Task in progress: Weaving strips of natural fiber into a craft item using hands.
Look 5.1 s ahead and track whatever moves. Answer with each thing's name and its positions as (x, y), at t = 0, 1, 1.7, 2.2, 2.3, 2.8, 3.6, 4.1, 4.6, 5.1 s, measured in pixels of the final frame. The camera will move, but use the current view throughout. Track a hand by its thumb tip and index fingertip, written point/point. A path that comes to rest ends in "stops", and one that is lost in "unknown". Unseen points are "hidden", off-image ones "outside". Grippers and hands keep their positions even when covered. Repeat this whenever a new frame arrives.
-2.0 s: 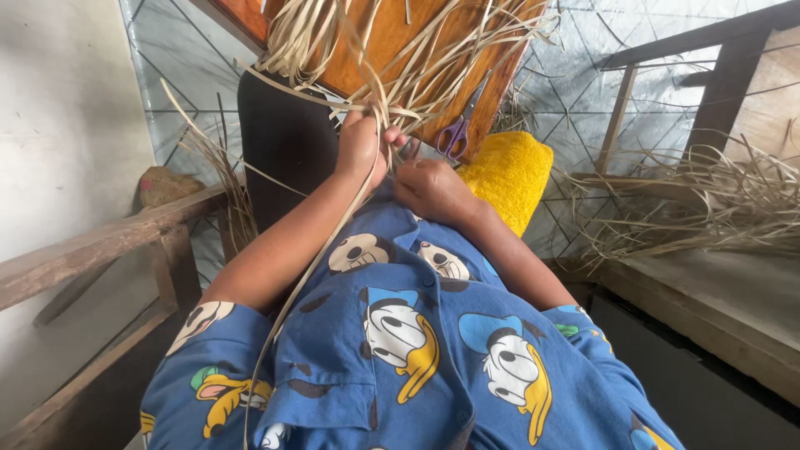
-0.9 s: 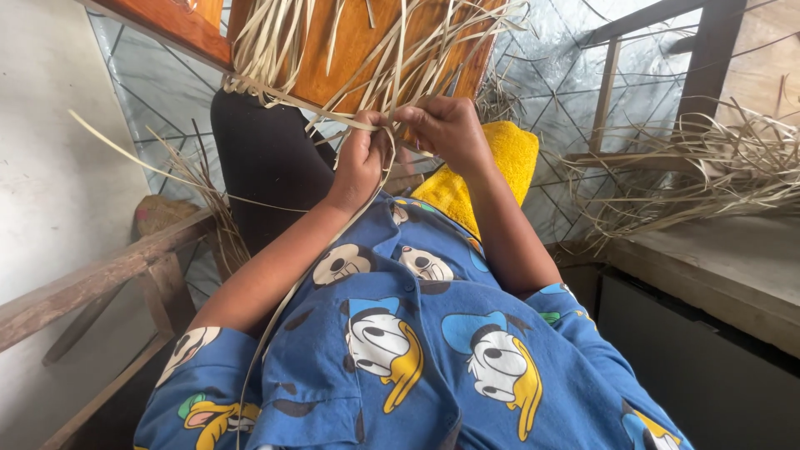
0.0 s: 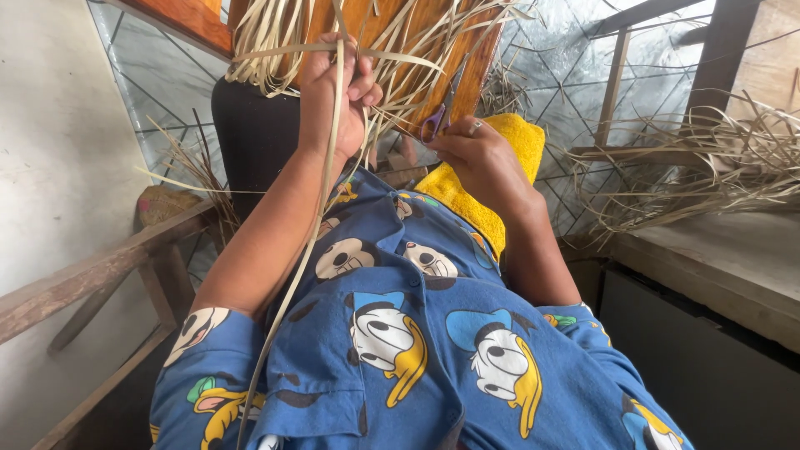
bunch of interwoven fiber strips: (340, 49) (404, 107) (404, 112) (402, 114) (401, 114) (399, 112) (396, 119) (404, 113) (414, 128) (412, 143)
left hand: (351, 51)/(350, 42) (404, 117)/(410, 114) (405, 124)/(406, 124) (411, 123)/(402, 126) (399, 124)/(403, 122) (393, 121)/(397, 118) (399, 128)/(402, 125) (397, 117)/(399, 112) (409, 137)/(411, 130) (420, 153)/(409, 151)
right hand: (443, 158)/(433, 148) (421, 108)/(420, 98) (416, 118)/(417, 110) (410, 122)/(412, 112) (410, 122)/(411, 112) (410, 122)/(409, 111) (417, 50)/(419, 47) (415, 123)/(418, 119) (430, 127)/(419, 108) (422, 141)/(419, 131)

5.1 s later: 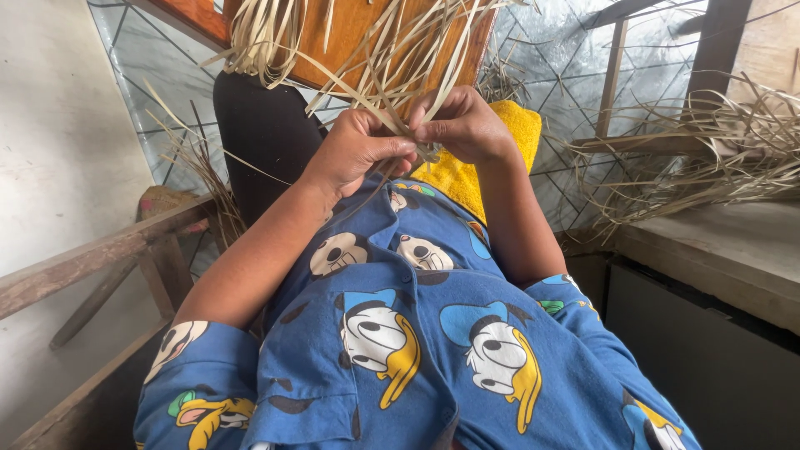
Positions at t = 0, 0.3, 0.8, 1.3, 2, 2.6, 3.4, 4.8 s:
bunch of interwoven fiber strips: (410, 135) (410, 134) (408, 134) (412, 133) (409, 132) (394, 116) (409, 123) (432, 111)
left hand: (418, 145)/(406, 144) (415, 147)/(406, 145) (407, 149)/(407, 142) (404, 140)/(408, 134) (404, 139)/(408, 133) (398, 115)/(396, 123) (415, 130)/(412, 142) (424, 115)/(427, 105)
right hand: (420, 134)/(417, 123) (417, 134)/(413, 123) (421, 132)/(414, 121) (422, 151)/(414, 123) (421, 144)/(412, 119) (460, 141)/(454, 134) (480, 129)/(480, 120) (445, 133)/(448, 121)

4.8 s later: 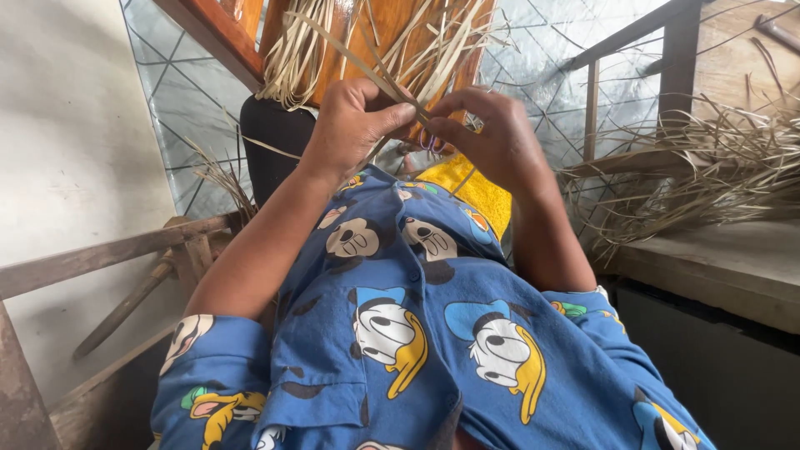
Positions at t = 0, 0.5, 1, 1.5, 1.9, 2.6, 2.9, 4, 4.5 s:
bunch of interwoven fiber strips: (418, 110) (414, 113) (405, 118) (399, 118) (404, 122) (410, 128) (409, 127) (396, 124) (381, 116)
left hand: (411, 113)/(414, 106) (408, 120)/(410, 115) (405, 124)/(407, 115) (412, 138)/(415, 131) (400, 132)/(405, 125) (406, 137)/(409, 130) (404, 133)/(407, 125) (394, 131)/(393, 130) (382, 119)/(382, 120)
right hand: (430, 129)/(433, 118) (421, 124)/(423, 122) (433, 100)/(437, 98) (395, 102)/(398, 99) (427, 125)/(430, 118) (426, 126)/(430, 121) (426, 127)/(428, 118) (419, 90)/(413, 96) (471, 51)/(456, 51)

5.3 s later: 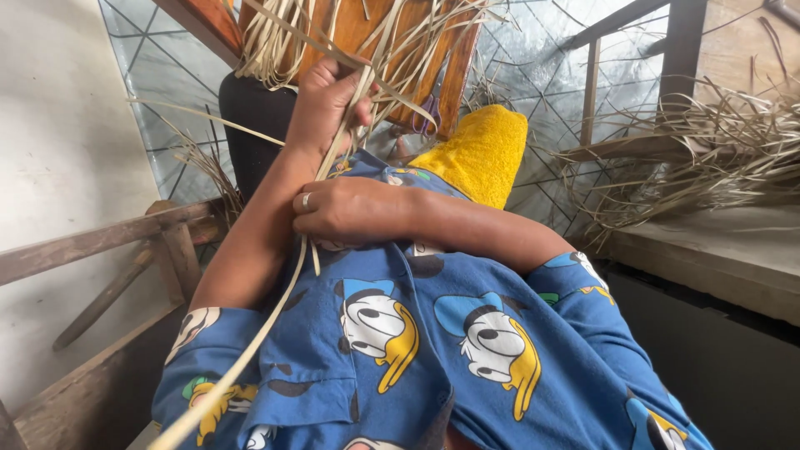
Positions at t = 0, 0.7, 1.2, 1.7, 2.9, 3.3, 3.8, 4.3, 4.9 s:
bunch of interwoven fiber strips: (366, 75) (202, 98) (227, 137) (245, 147) (286, 120) (282, 121) (340, 98) (336, 41) (343, 40)
single pale fiber strip: hidden hidden hidden hidden (473, 58) (481, 42) (431, 58) outside (357, 18)
left hand: (362, 72)/(365, 66) (184, 98)/(187, 83) (208, 140)/(212, 127) (227, 153)/(228, 142) (271, 122)/(269, 113) (268, 120)/(267, 115) (335, 105)/(338, 89) (327, 42)/(329, 42) (337, 46)/(341, 35)
right hand: (315, 239)/(316, 230) (450, 66)/(450, 55) (425, 26)/(435, 26) (411, 19)/(394, 11) (475, 55)/(476, 59) (483, 51)/(476, 53) (434, 81)/(426, 74) outside (370, 33)/(364, 18)

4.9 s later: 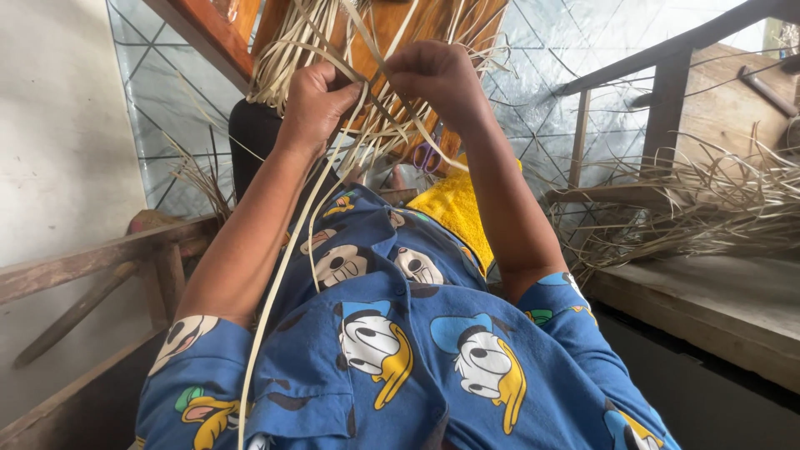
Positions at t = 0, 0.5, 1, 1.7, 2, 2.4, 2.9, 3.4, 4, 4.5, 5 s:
bunch of interwoven fiber strips: (366, 85) (373, 90) (376, 92) (387, 103) (390, 105) (393, 107) (396, 110) (390, 118) (390, 112) (396, 118) (397, 120)
single pale fiber strip: (382, 67) (376, 84) (379, 90) (393, 103) (396, 102) (400, 108) (403, 110) (421, 114) (417, 124) (399, 113) (399, 114)
left hand: (361, 89)/(365, 80) (373, 96)/(372, 94) (365, 97)/(370, 96) (383, 109)/(385, 101) (385, 112)/(386, 108) (390, 115)/(391, 107) (396, 117)/(395, 116) (385, 123)/(391, 116) (386, 117)/(390, 108) (393, 123)/(394, 117) (402, 121)/(393, 123)
right hand: (393, 82)/(389, 68) (388, 103)/(387, 92) (392, 110)/(391, 96) (404, 121)/(404, 111) (407, 120)/(406, 110) (409, 126)/(412, 116) (412, 126)/(413, 117) (426, 127)/(430, 118) (422, 140)/(426, 130) (409, 134)/(411, 122) (406, 133)/(411, 121)

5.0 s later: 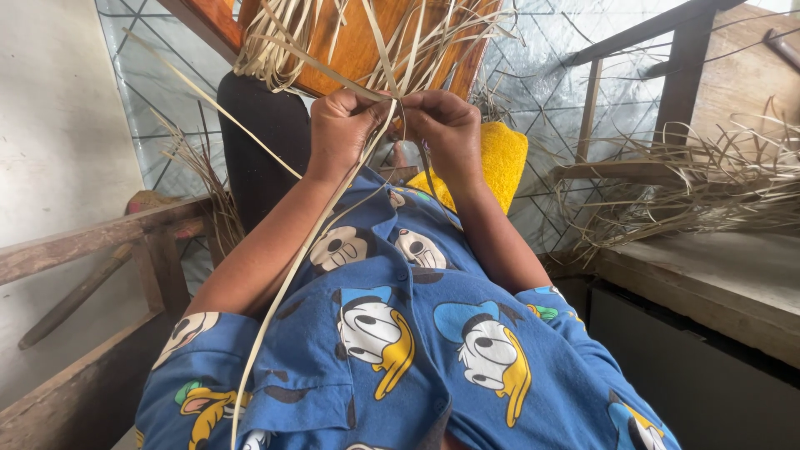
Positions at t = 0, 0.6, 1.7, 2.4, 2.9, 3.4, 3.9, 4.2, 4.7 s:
bunch of interwoven fiber strips: (394, 100) (397, 107) (396, 104) (399, 103) (399, 103) (393, 101) (382, 89) (392, 97) (396, 107)
single pale fiber strip: (396, 93) (398, 97) (397, 94) (399, 93) (400, 93) (395, 94) (380, 79) (396, 86) (395, 98)
left hand: (399, 101)/(389, 104) (394, 112)/(395, 108) (398, 108)/(398, 101) (401, 109)/(403, 104) (408, 107)/(404, 110) (393, 107)/(395, 107) (384, 93)/(381, 101) (395, 110)/(398, 110) (393, 115)/(395, 113)
right hand: (404, 113)/(409, 101) (406, 116)/(420, 106) (398, 117)/(402, 102) (408, 114)/(407, 105) (410, 112)/(404, 102) (412, 117)/(413, 107) (481, 72)/(480, 57) (392, 133)/(378, 113) (410, 55)/(410, 51)

